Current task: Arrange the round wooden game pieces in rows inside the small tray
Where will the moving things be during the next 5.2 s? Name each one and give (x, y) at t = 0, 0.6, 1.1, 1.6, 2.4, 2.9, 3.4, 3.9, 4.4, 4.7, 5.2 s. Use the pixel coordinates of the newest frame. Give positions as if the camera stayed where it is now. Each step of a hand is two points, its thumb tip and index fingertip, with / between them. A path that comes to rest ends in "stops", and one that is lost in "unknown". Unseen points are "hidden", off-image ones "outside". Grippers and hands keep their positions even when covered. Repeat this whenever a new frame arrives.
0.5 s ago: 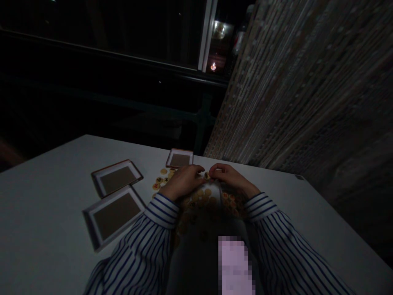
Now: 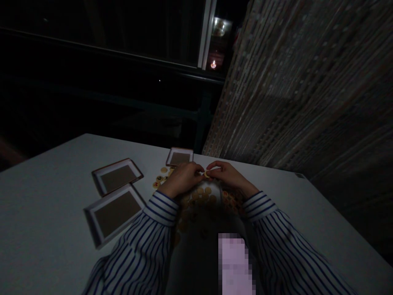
left hand: (206, 176)/(204, 172) (192, 172)/(191, 169) (185, 174)/(186, 169) (179, 171)/(181, 168) (181, 179)/(183, 179) (183, 181)/(184, 178) (183, 179)/(184, 177) (184, 164)/(184, 160) (185, 162)/(185, 165) (185, 162)/(185, 169) (183, 165)/(183, 173)
right hand: (207, 173)/(207, 171) (207, 180)/(205, 179) (203, 181)/(203, 180) (203, 180)/(202, 179) (197, 174)/(195, 175) (196, 173)/(194, 175) (196, 174)/(194, 174) (197, 173)/(195, 174) (193, 170)/(190, 168) (188, 170)/(185, 162) (182, 171)/(182, 167)

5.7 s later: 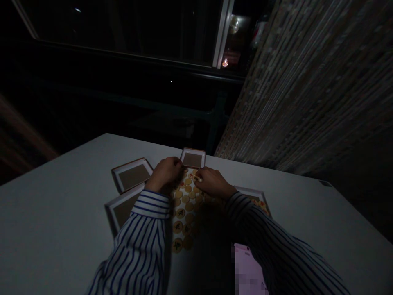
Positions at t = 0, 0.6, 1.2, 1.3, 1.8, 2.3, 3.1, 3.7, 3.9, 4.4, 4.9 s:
round wooden game piece with red character: hidden hidden hidden hidden hidden hidden (195, 165) (197, 170) (201, 172) hidden hidden
left hand: (181, 163)/(182, 165) (183, 164)/(183, 166) (184, 165)/(185, 166) (184, 165)/(186, 166) (185, 166)/(187, 167) (185, 165)/(187, 167) (197, 167)/(198, 165) (192, 168)/(193, 165) (187, 167)/(189, 163) (182, 166)/(182, 164) (178, 167)/(176, 165)
right hand: (197, 182)/(198, 179) (195, 183)/(197, 181) (203, 173)/(200, 173) (202, 174)/(200, 173) (199, 177)/(199, 176) (198, 175)/(197, 174) (198, 164)/(195, 164) (198, 168)/(197, 167) (201, 173)/(199, 172) (201, 175)/(198, 176) (200, 176)/(199, 176)

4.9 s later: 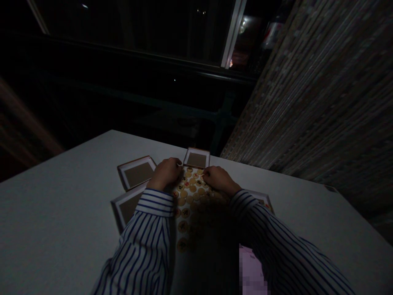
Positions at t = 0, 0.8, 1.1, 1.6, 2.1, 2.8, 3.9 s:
round wooden game piece with red character: hidden hidden hidden hidden hidden (188, 165) (198, 164)
left hand: (183, 167)/(181, 165) (188, 174)/(185, 174) (188, 174)/(185, 176) (188, 176)/(185, 176) (185, 176)/(185, 177) (187, 168)/(190, 166) (201, 165)/(201, 163)
right hand: (204, 176)/(203, 176) (207, 167)/(208, 169) (209, 167)/(211, 169) (211, 167)/(213, 168) (201, 171)/(200, 172) (198, 168)/(197, 170) (200, 163)/(198, 165)

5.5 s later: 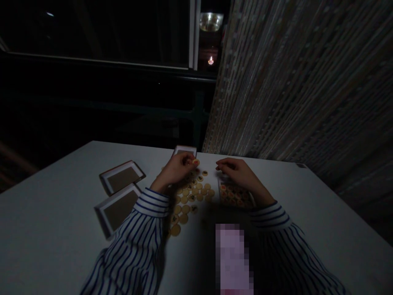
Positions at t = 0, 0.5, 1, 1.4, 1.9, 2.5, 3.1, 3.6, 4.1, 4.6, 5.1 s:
round wooden game piece with red character: (195, 162) (206, 168) (229, 159) (229, 162) (227, 162) (229, 160) (228, 161) (227, 162) (225, 165) (227, 175) (225, 179)
left hand: (200, 163)/(196, 162) (211, 168)/(206, 168) (234, 160)/(228, 158) (235, 163)/(231, 163) (230, 163)/(226, 160) (231, 160)/(228, 160) (229, 160)/(230, 160) (225, 162)/(225, 160) (220, 163)/(221, 160) (213, 170)/(214, 168) (216, 175)/(218, 176)
right hand: (219, 165)/(215, 164) (231, 165)/(226, 162) (245, 153)/(238, 153) (242, 155)/(236, 154) (231, 163)/(228, 163) (231, 162)/(227, 159) (230, 164)/(226, 159) (228, 166)/(225, 161) (227, 168)/(225, 164) (228, 177)/(227, 176) (227, 182)/(226, 180)

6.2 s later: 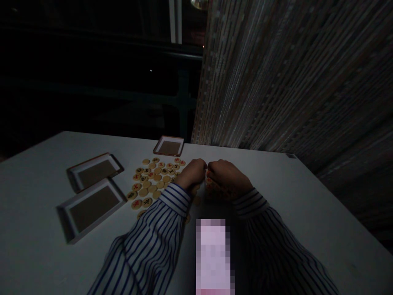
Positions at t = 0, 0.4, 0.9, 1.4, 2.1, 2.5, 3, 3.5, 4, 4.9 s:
left hand: (204, 171)/(207, 170) (204, 170)/(207, 170) (204, 170)/(207, 171) (205, 170)/(207, 170) (204, 170)/(207, 169) (205, 170)/(207, 169) (205, 170)/(207, 170) (204, 170)/(207, 169) (205, 170)/(207, 169) (204, 162)/(207, 161)
right hand: (210, 174)/(211, 172) (209, 174)/(211, 172) (209, 173)/(210, 174) (211, 172)/(212, 174) (214, 172)/(212, 172) (214, 172)/(212, 172) (214, 172)/(211, 173) (214, 173)/(211, 172) (215, 173)/(211, 172) (220, 162)/(221, 162)

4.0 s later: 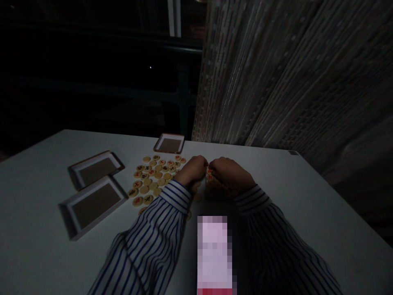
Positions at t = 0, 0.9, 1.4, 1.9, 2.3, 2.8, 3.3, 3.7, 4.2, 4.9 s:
left hand: (205, 167)/(208, 166) (205, 160)/(207, 158) (204, 142)/(203, 139) (166, 164)/(166, 162) (153, 170)/(155, 170) (134, 165)/(141, 168) (128, 163)/(133, 162) (137, 167)/(141, 162) (144, 171)/(150, 164) unknown
right hand: (216, 170)/(212, 169) (221, 159)/(222, 159) (228, 141)/(224, 144) (233, 139)/(225, 139) (219, 145)/(212, 140) (203, 156)/(198, 149) (199, 156)/(196, 151) (184, 155)/(180, 154) (172, 161)/(171, 161) (170, 164)/(171, 165)

